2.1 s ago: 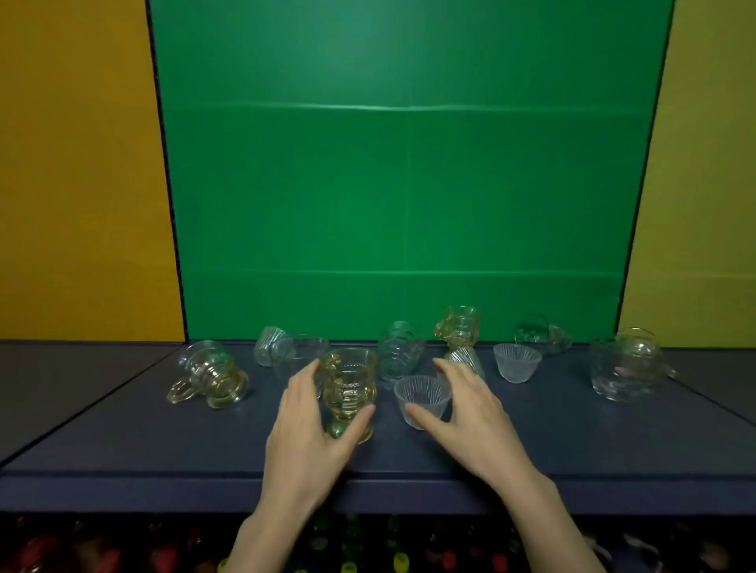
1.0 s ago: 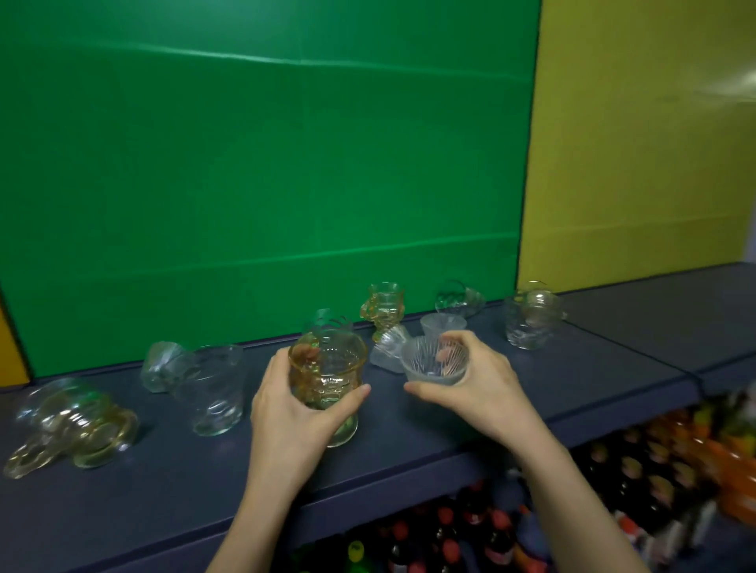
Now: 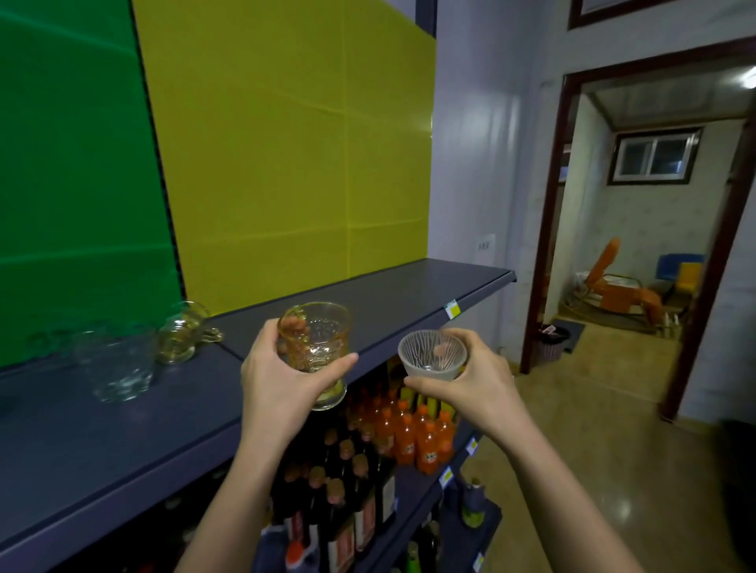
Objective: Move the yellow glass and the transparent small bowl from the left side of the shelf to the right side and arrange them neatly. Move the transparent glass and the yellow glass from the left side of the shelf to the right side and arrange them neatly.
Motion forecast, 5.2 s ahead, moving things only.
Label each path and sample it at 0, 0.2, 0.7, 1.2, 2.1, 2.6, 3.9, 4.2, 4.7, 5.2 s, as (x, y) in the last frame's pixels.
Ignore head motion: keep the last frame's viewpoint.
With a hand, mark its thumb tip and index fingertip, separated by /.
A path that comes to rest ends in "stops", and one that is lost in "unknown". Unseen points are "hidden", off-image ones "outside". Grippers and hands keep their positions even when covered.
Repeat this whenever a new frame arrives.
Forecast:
yellow footed glass mug: (317, 351) (353, 328) (385, 287) (376, 286) (368, 291) stops
small ribbed clear bowl: (432, 356) (452, 336) (448, 294) (427, 279) (405, 285) stops
left hand: (361, 358)/(312, 324) (393, 331)/(348, 305) (415, 284)/(378, 274) (401, 277)/(368, 275) (395, 278)/(361, 283) (351, 314)/(334, 324) unknown
right hand: (404, 380)/(436, 327) (432, 354)/(455, 315) (436, 305)/(447, 279) (424, 288)/(424, 267) (411, 290)/(398, 269) (396, 287)/(383, 278) unknown

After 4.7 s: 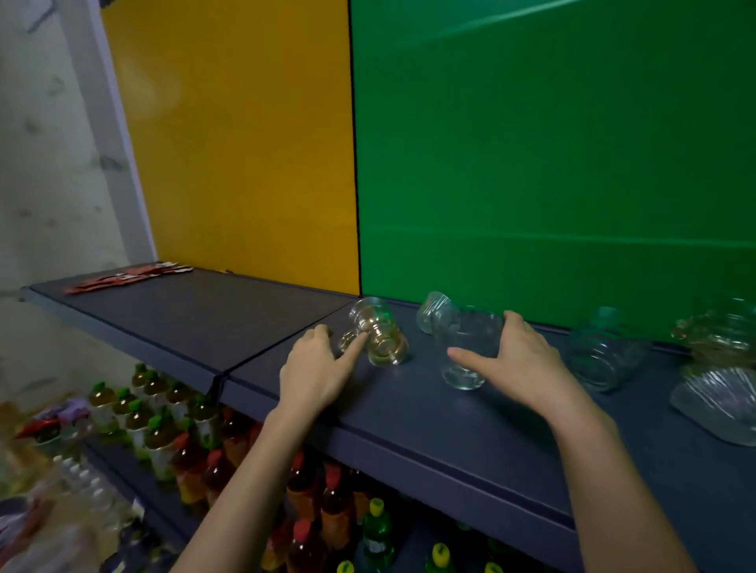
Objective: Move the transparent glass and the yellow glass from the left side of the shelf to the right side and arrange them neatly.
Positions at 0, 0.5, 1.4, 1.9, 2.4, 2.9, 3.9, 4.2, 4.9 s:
yellow footed glass mug: (379, 332) (387, 335) (377, 346) (403, 353) outside hidden hidden hidden hidden
clear glass tumbler: (469, 347) (459, 344) (463, 354) (514, 363) hidden hidden hidden hidden hidden
left hand: (364, 331)/(333, 333) (396, 310)/(367, 318) (390, 358)/(379, 295) (406, 391)/(410, 303) outside unknown
right hand: (444, 347)/(496, 316) (418, 335)/(488, 315) (420, 353)/(491, 322) (459, 368)/(550, 327) unknown

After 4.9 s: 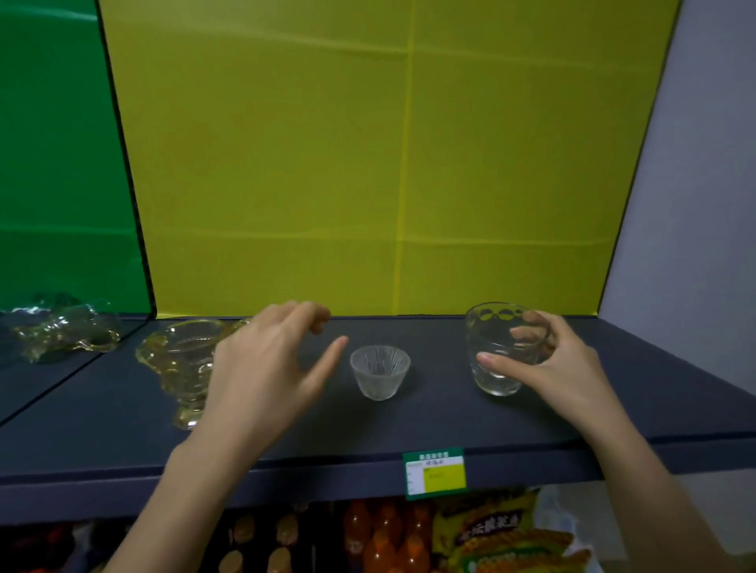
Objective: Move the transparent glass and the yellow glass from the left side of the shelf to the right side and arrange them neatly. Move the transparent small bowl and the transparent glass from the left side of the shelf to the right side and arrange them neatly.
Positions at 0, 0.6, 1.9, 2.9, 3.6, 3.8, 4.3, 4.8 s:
left hand: (350, 338)/(332, 328) (391, 362)/(368, 358) outside outside outside outside outside outside
right hand: (480, 358)/(513, 314) (503, 342)/(548, 294) outside outside outside outside outside unknown

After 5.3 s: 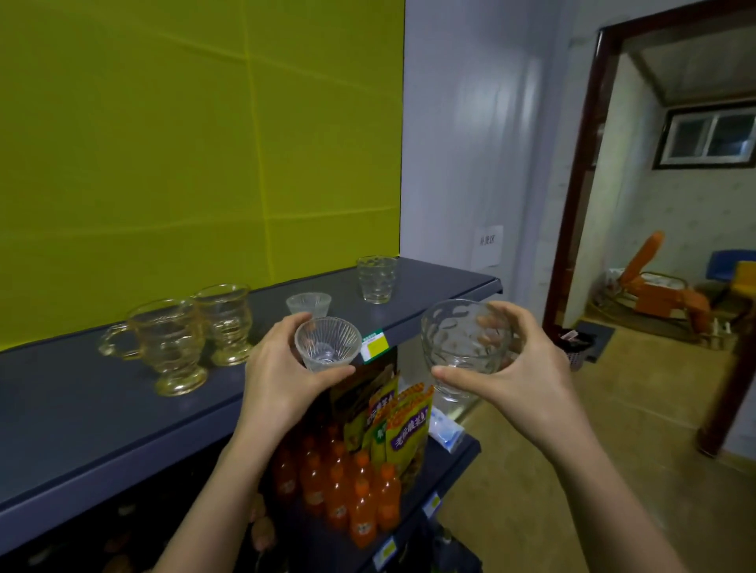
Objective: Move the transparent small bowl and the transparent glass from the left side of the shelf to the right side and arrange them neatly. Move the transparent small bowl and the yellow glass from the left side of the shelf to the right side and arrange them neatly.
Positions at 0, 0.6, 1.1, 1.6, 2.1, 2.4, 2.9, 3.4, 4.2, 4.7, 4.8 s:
small ribbed clear bowl: (327, 343) (360, 302) (361, 297) stops
clear glass tumbler: (465, 348) (447, 279) (427, 274) (410, 270) stops
left hand: (357, 373)/(314, 315) (383, 315)/(348, 282) (382, 300)/(346, 278) (383, 293)/(341, 268) (349, 287)/(319, 289) (255, 380)/(208, 404) unknown
right hand: (433, 375)/(480, 297) (437, 286)/(452, 251) (422, 276)/(429, 248) (411, 268)/(412, 242) (381, 273)/(367, 258) (303, 337)/(275, 323) outside outside outside outside outside

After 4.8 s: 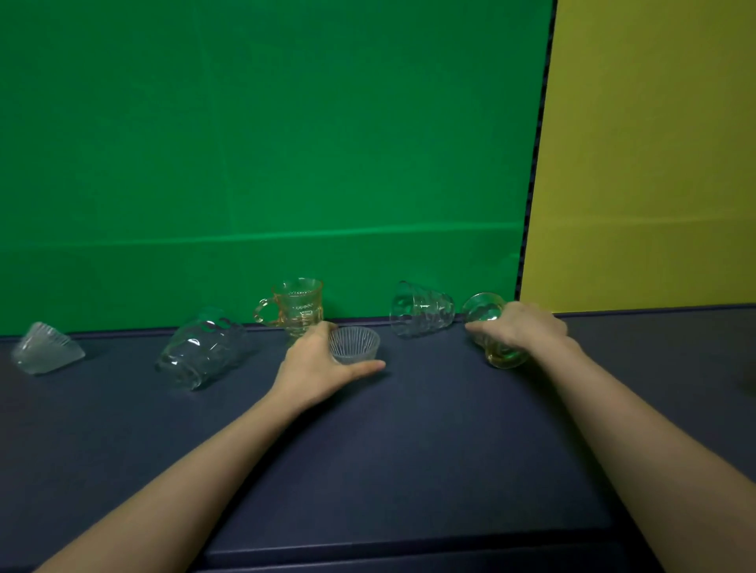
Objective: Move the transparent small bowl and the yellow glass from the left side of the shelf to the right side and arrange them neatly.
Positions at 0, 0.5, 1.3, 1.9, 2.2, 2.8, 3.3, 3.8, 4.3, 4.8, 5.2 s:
small ribbed clear bowl: (353, 347) (387, 332) outside outside outside outside stops
yellow footed glass mug: (495, 330) (530, 345) outside hidden outside outside outside outside outside outside outside
left hand: (385, 362)/(340, 327) (414, 358)/(377, 309) outside outside outside outside outside outside outside outside outside
right hand: (462, 319)/(507, 322) (499, 334)/(536, 320) outside unknown

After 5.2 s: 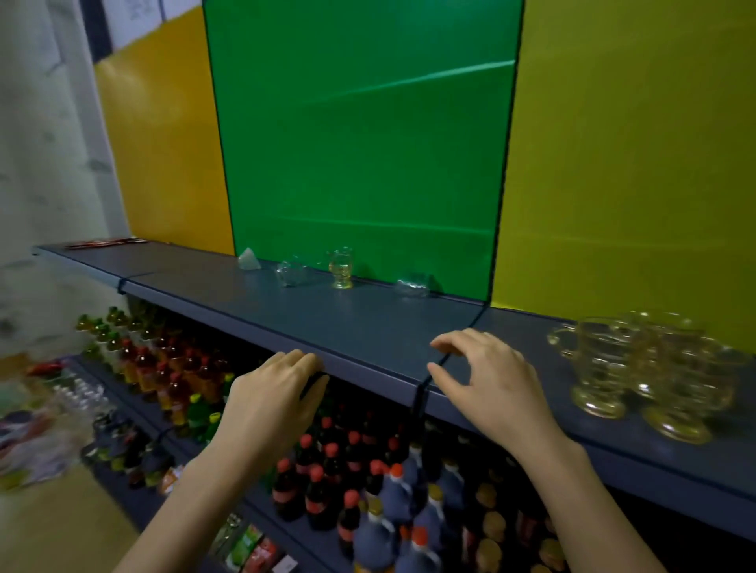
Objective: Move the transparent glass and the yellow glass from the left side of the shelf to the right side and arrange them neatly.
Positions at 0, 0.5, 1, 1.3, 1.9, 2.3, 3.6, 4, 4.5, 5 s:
clear glass tumbler: (292, 272) (292, 272) (292, 272) (292, 272) (292, 267) (305, 272) (515, 404) (706, 460) (745, 440) (715, 423)
yellow footed glass mug: (341, 267) (341, 267) (341, 267) (341, 267) (338, 255) (316, 262) outside outside outside outside
left hand: (322, 381)/(317, 377) (206, 355)/(203, 348) (229, 293)/(229, 287) (241, 278)/(241, 269) (289, 259)/(282, 259) (302, 268)/(298, 264) (487, 448)/(514, 355) (709, 527)/(701, 407) outside/(754, 394) outside/(720, 380)
right hand: (428, 358)/(427, 337) (289, 315)/(299, 302) (308, 278)/(330, 273) (321, 265)/(353, 265) (317, 247)/(337, 245) (290, 254)/(325, 247) (598, 499)/(721, 520) outside outside (741, 399)/outside

